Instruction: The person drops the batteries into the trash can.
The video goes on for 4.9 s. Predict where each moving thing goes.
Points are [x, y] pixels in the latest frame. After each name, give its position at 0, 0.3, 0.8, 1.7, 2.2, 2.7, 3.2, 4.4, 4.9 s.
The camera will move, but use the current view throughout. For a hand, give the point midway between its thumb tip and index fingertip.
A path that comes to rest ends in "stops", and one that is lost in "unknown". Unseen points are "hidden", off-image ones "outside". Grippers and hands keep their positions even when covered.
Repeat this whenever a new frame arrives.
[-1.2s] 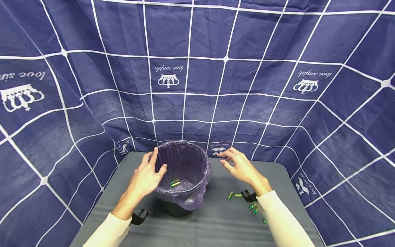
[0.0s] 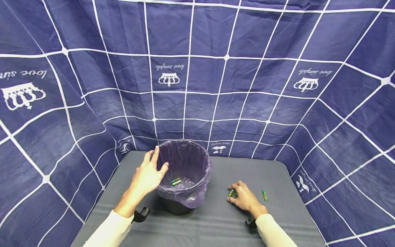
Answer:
green and gold battery: [231, 193] [231, 195] [228, 193] [218, 160] [208, 147] [194, 143] [184, 142] hidden hidden
right hand: [227, 197] [227, 200] [224, 198] [215, 163] [203, 149] [189, 145] [179, 143] [194, 148] [206, 154]

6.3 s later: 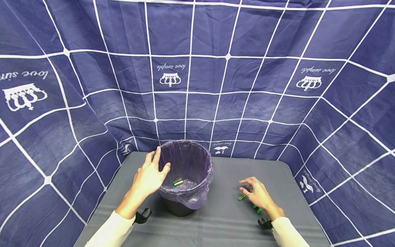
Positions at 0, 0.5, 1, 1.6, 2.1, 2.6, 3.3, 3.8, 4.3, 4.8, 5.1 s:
green and gold battery: [242, 197] [242, 197] [243, 197] [241, 199] [240, 200] [236, 189] [224, 159] [209, 145] [193, 140] [180, 183] [180, 183]
right hand: [239, 189] [240, 197] [239, 200] [236, 204] [236, 205] [232, 194] [220, 164] [205, 148] [188, 142] [187, 150] [193, 150]

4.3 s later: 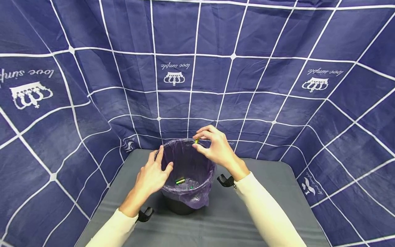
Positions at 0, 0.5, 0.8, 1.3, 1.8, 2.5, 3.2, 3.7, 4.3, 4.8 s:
green and gold battery: [197, 141] [183, 185] stops
green and gold battery: hidden hidden hidden hidden [273, 220] [273, 220] [273, 220] [272, 217] [269, 213] [264, 201]
right hand: [191, 143] [190, 151] [196, 151] [210, 154] [229, 164] [259, 186] [270, 222] [270, 223] [268, 218] [262, 205]

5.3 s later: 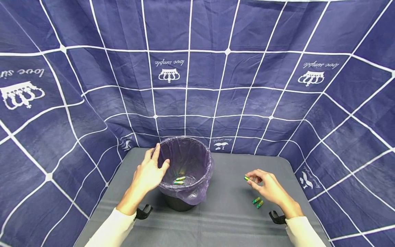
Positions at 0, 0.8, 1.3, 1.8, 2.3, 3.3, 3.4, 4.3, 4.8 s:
green and gold battery: [248, 179] [226, 153] [204, 142] [188, 136] [187, 183] stops
right hand: [246, 183] [222, 156] [200, 143] [185, 137] [185, 136] [222, 150] [226, 154] [249, 193] [251, 202]

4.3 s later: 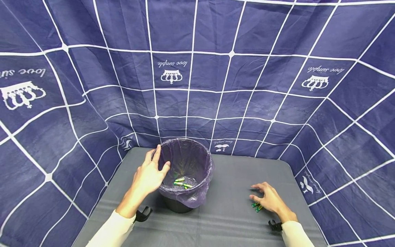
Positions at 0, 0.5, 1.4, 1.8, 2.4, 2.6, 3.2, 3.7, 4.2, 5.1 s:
green and gold battery: [256, 204] [256, 204] [257, 201] [255, 194] [245, 175] [240, 167] [221, 146] [190, 139] [185, 137] [192, 179]
right hand: [249, 196] [251, 205] [252, 205] [249, 197] [239, 177] [234, 171] [212, 149] [181, 142] [175, 141] [200, 149]

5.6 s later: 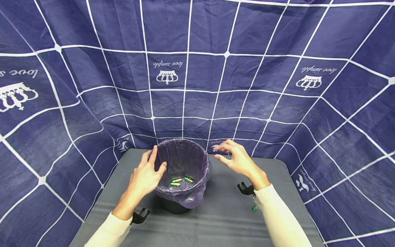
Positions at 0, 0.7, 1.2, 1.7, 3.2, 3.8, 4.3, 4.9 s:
green and gold battery: [255, 208] [255, 208] [255, 208] [255, 208] [251, 198] [241, 179] [227, 156] [204, 142]
right hand: [213, 155] [236, 178] [249, 198] [252, 211] [248, 202] [238, 182] [224, 159] [199, 144]

